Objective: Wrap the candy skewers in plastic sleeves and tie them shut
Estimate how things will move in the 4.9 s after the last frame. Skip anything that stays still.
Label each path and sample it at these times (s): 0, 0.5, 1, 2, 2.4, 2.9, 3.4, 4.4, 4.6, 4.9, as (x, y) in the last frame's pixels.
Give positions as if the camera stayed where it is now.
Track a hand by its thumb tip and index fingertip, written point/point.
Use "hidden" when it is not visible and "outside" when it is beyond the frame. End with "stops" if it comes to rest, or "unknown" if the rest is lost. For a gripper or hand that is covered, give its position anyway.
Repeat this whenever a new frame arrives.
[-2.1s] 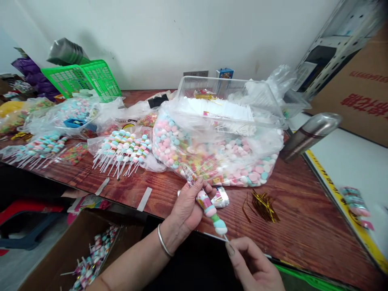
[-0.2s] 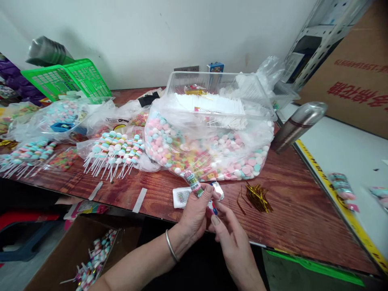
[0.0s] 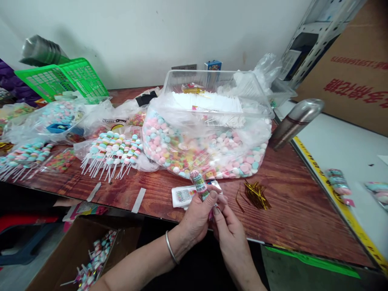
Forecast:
pastel marshmallow candy skewer: (204, 193) (211, 197) (212, 200) (223, 189) (224, 188) (218, 181) (217, 181) (226, 206) (220, 209) (191, 255)
clear printed plastic sleeve: (202, 191) (210, 195) (211, 198) (225, 189) (226, 187) (219, 179) (219, 179) (228, 204) (223, 206) (193, 256)
gold twist tie: hidden hidden hidden (220, 188) (214, 186) (214, 190) (212, 193) (223, 215) (209, 223) hidden
left hand: (216, 192)/(218, 191) (221, 212)/(225, 208) (218, 210)/(224, 211) (202, 189)/(210, 191) (207, 194)/(214, 188) (217, 189)/(216, 194) (211, 189)/(218, 191) (211, 197)/(232, 206) (203, 187)/(230, 195) (201, 258)/(207, 270)
right hand: (215, 208)/(209, 199) (219, 210)/(219, 220) (219, 215)/(210, 225) (228, 204)/(224, 207) (216, 198)/(214, 203) (217, 194)/(219, 189) (217, 197)/(213, 199) (226, 222)/(222, 218) (216, 229)/(212, 224) (198, 216)/(193, 226)

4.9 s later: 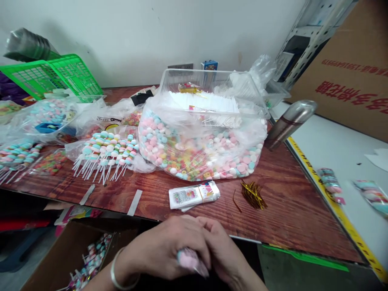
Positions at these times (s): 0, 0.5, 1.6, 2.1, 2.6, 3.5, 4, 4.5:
clear printed plastic sleeve: hidden hidden hidden (215, 191) (238, 192) (213, 192) (213, 194) (153, 181)
right hand: (196, 218)/(191, 228) (209, 190)/(211, 192) (217, 185)/(218, 177) (228, 182)/(225, 179) (251, 188)/(251, 189) (251, 208)/(241, 206) (230, 204)/(223, 201) (179, 183)/(178, 177)

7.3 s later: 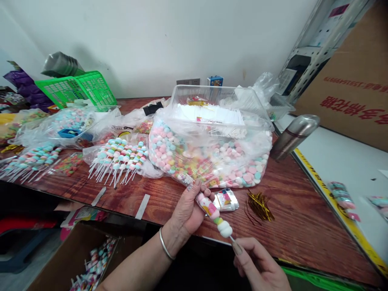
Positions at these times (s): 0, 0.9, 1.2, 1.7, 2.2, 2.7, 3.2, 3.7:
clear printed plastic sleeve: (197, 192) (197, 194) (191, 189) (195, 189) (195, 185) (199, 191) (193, 185) (216, 190)
pastel marshmallow candy skewer: (215, 216) (197, 196) (193, 191) (197, 192) (197, 188) (199, 194) (194, 186) (214, 191)
left hand: (202, 180)/(200, 187) (205, 187)/(207, 193) (206, 190)/(215, 195) (210, 194)/(216, 186) (208, 199)/(213, 197) (207, 212)/(214, 211) (199, 193)/(201, 196) (201, 194)/(205, 196)
right hand: (233, 244)/(232, 250) (213, 224)/(209, 226) (212, 219)/(211, 210) (210, 216)/(206, 204) (210, 206)/(205, 212) (206, 210)/(207, 225) (259, 221)/(256, 218) (261, 217)/(260, 217)

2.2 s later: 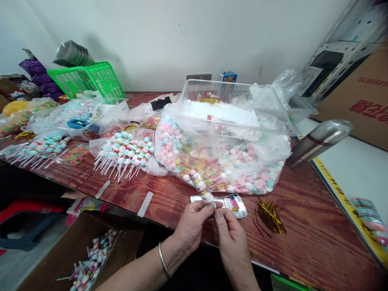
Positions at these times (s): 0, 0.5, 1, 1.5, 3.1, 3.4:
clear printed plastic sleeve: (201, 188) (206, 195) (200, 188) (224, 195) (225, 186) (229, 195)
pastel marshmallow candy skewer: (203, 191) (206, 198) (201, 190) (222, 196) (223, 189) (226, 198)
gold twist tie: hidden hidden hidden (276, 225) (216, 202) (221, 213)
left hand: (216, 205)/(220, 203) (214, 219)/(221, 218) (206, 198)/(208, 201) (208, 199)/(212, 200) (215, 200)/(219, 202) (214, 203)/(232, 194)
right hand: (216, 213)/(211, 217) (213, 217)/(212, 233) (269, 233)/(265, 229) (274, 231)/(272, 230) (220, 206)/(217, 203) (226, 217)/(225, 221)

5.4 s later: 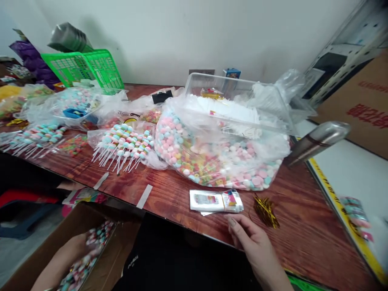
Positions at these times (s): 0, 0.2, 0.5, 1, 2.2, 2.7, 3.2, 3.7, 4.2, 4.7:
clear printed plastic sleeve: hidden hidden hidden hidden hidden (227, 195) (248, 203) (261, 208) (233, 205) (210, 194)
left hand: (102, 238)/(95, 241) (133, 219)/(124, 227) (139, 224)/(133, 229) (171, 228)/(171, 228) (226, 210)/(226, 189) (226, 208)/(226, 186) (230, 215)/(227, 186) (266, 246)/(279, 237) (229, 196)/(222, 198) (197, 182)/(193, 188)

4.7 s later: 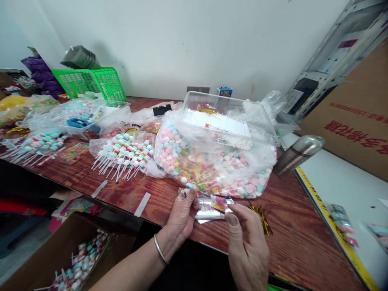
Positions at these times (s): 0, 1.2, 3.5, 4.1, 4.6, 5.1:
clear printed plastic sleeve: (206, 200) (169, 191) (188, 197) (192, 194) (191, 195) (190, 193)
left hand: (194, 188)/(190, 195) (167, 184)/(165, 189) (189, 189)/(185, 191) (195, 178)/(195, 181) (197, 180)/(196, 185) (192, 179)/(196, 182)
right hand: (233, 217)/(230, 206) (183, 194)/(182, 192) unknown

